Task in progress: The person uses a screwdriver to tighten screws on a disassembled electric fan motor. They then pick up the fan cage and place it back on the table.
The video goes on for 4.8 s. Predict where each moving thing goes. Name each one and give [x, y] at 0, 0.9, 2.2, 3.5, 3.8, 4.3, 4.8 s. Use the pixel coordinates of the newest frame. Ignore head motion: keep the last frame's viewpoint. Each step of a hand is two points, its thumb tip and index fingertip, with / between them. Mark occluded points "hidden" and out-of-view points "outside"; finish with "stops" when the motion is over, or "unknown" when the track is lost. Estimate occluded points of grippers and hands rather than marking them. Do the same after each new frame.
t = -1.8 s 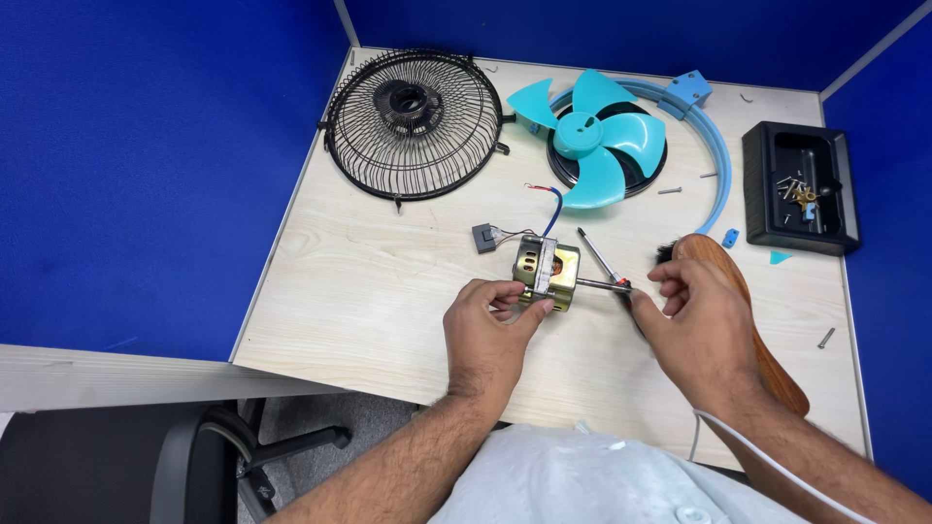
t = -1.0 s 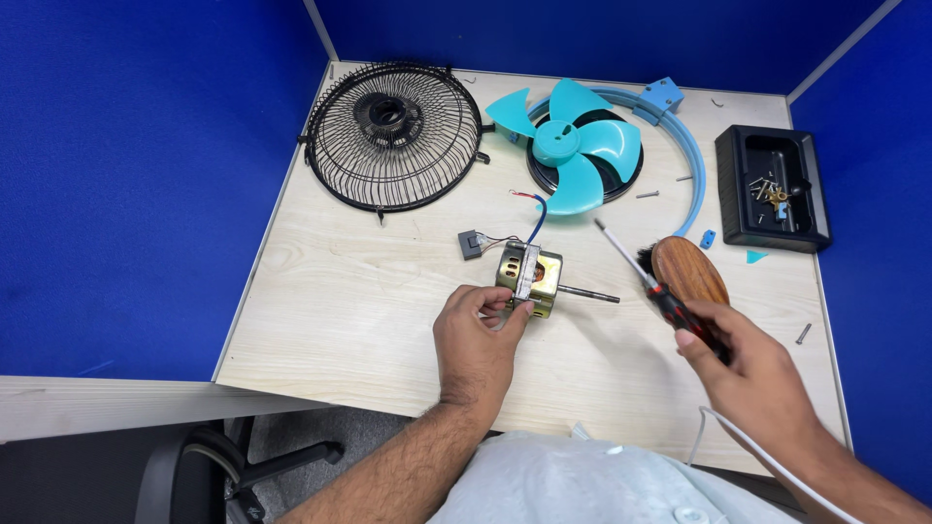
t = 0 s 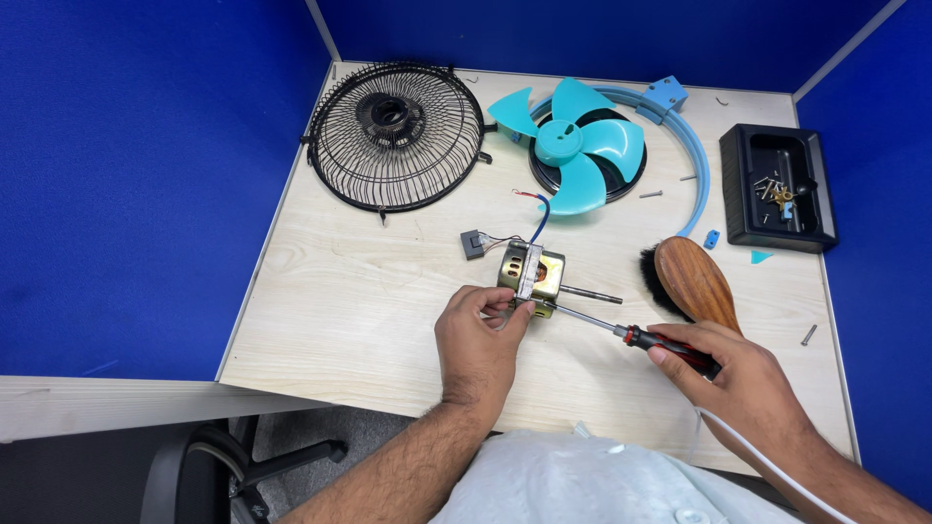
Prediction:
right hand: [650, 359]/[658, 346] [654, 351]/[662, 319] [661, 359]/[670, 331] [667, 349]/[671, 330] [679, 317]/[670, 330] [682, 319]/[667, 353] [681, 317]/[673, 359]

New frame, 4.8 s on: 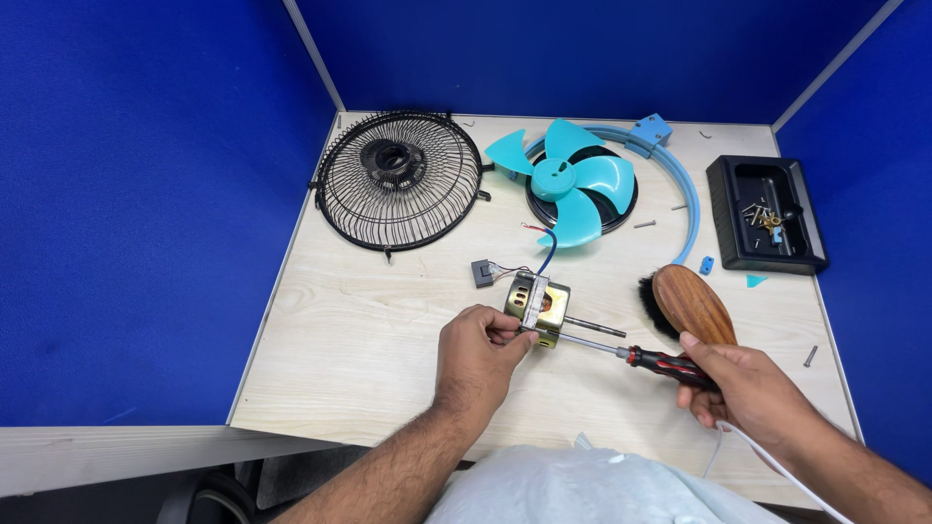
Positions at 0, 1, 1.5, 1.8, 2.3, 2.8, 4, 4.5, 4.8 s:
left hand: [533, 342]/[518, 335] [535, 338]/[519, 334] [535, 338]/[518, 334] [534, 337]/[517, 333] [534, 339]/[518, 335] [535, 339]/[519, 335] [534, 335]/[537, 269] [536, 341]/[530, 273] [537, 342]/[527, 275]
right hand: [680, 342]/[677, 385] [690, 348]/[682, 377] [688, 344]/[680, 374] [689, 362]/[679, 356] [691, 370]/[682, 351] [694, 328]/[673, 353] [695, 339]/[686, 341] [698, 337]/[682, 349] [696, 341]/[687, 334]

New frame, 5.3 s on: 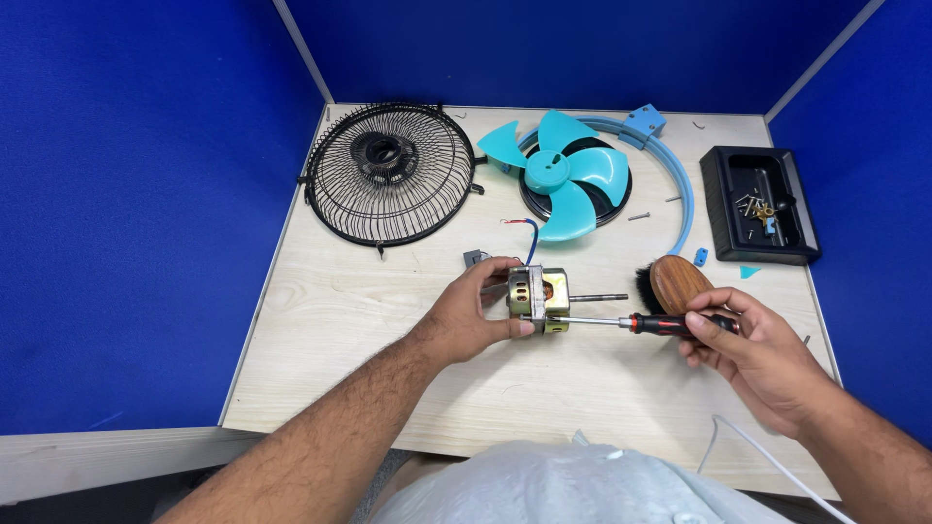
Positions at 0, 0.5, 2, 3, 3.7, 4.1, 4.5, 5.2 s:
red and black screwdriver: [641, 323] [640, 318] [616, 317] [616, 310] [616, 308] stops
brass fan motor with shaft and wires: [539, 298] [538, 300] [518, 306] stops
left hand: [532, 331]/[518, 266] [533, 331]/[520, 267] [513, 346]/[505, 267] stops
right hand: [697, 317]/[691, 310] [699, 294]/[688, 302] [653, 300]/[648, 303] [664, 282]/[656, 293] [659, 260]/[649, 288] [664, 270]/[660, 280] [668, 281]/[656, 280] [660, 267]/[657, 284]

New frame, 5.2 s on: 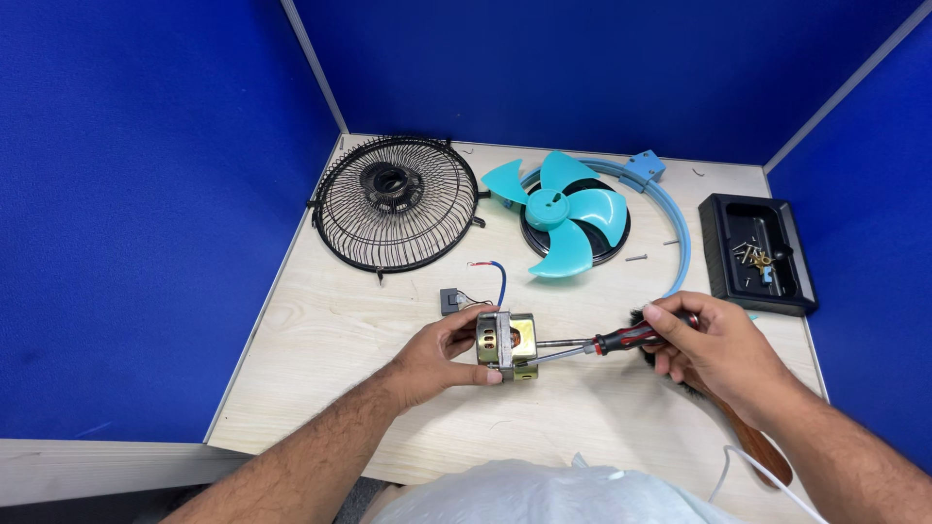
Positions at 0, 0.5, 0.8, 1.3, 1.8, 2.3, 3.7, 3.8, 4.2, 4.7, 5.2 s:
right hand: [649, 311]/[646, 328] [644, 318]/[641, 328] [653, 316]/[640, 345] [647, 312]/[636, 334] [646, 320]/[644, 340] [644, 316]/[641, 340] [637, 304]/[638, 325] [642, 298]/[642, 328] [639, 292]/[637, 310] [642, 317]/[639, 323] [656, 322]/[636, 307]

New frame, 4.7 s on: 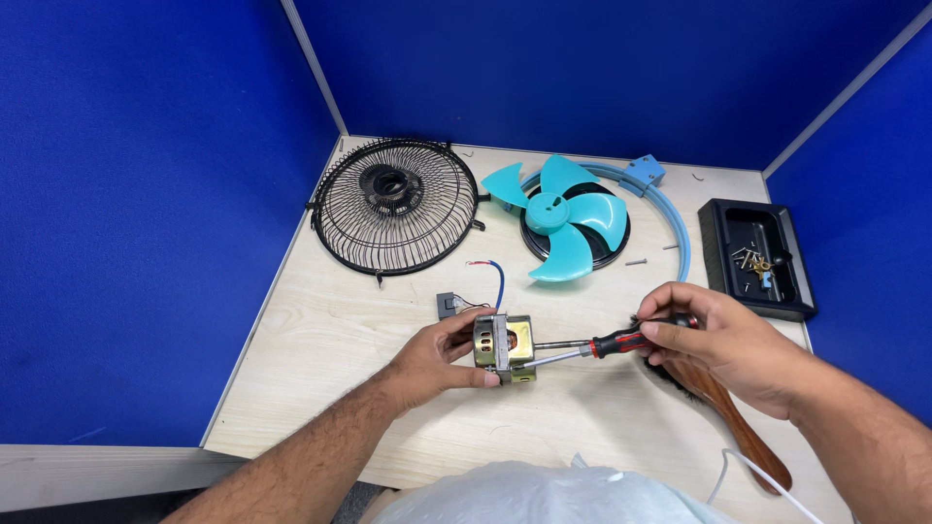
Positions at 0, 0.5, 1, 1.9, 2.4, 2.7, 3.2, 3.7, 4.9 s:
right hand: [642, 321]/[639, 327] [657, 326]/[636, 311] [657, 331]/[636, 321] [646, 312]/[643, 335] [643, 313]/[637, 328] [644, 314]/[635, 342] [643, 316]/[645, 348] [638, 315]/[645, 336] [641, 303]/[627, 315]

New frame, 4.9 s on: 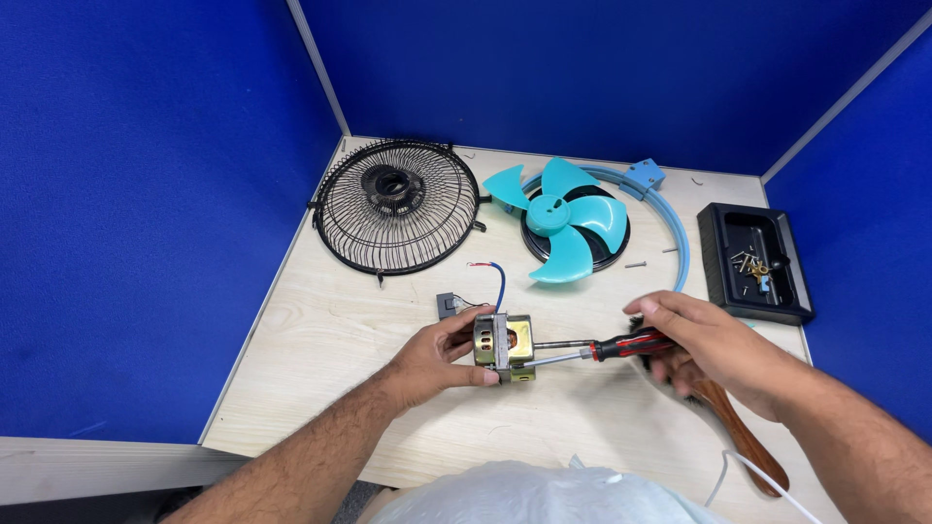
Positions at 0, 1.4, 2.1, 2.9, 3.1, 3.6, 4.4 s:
right hand: [644, 306]/[629, 318] [636, 334]/[641, 341] [637, 315]/[648, 340] [633, 319]/[637, 352] [632, 344]/[624, 316] [637, 327]/[627, 329] [632, 332]/[630, 324]

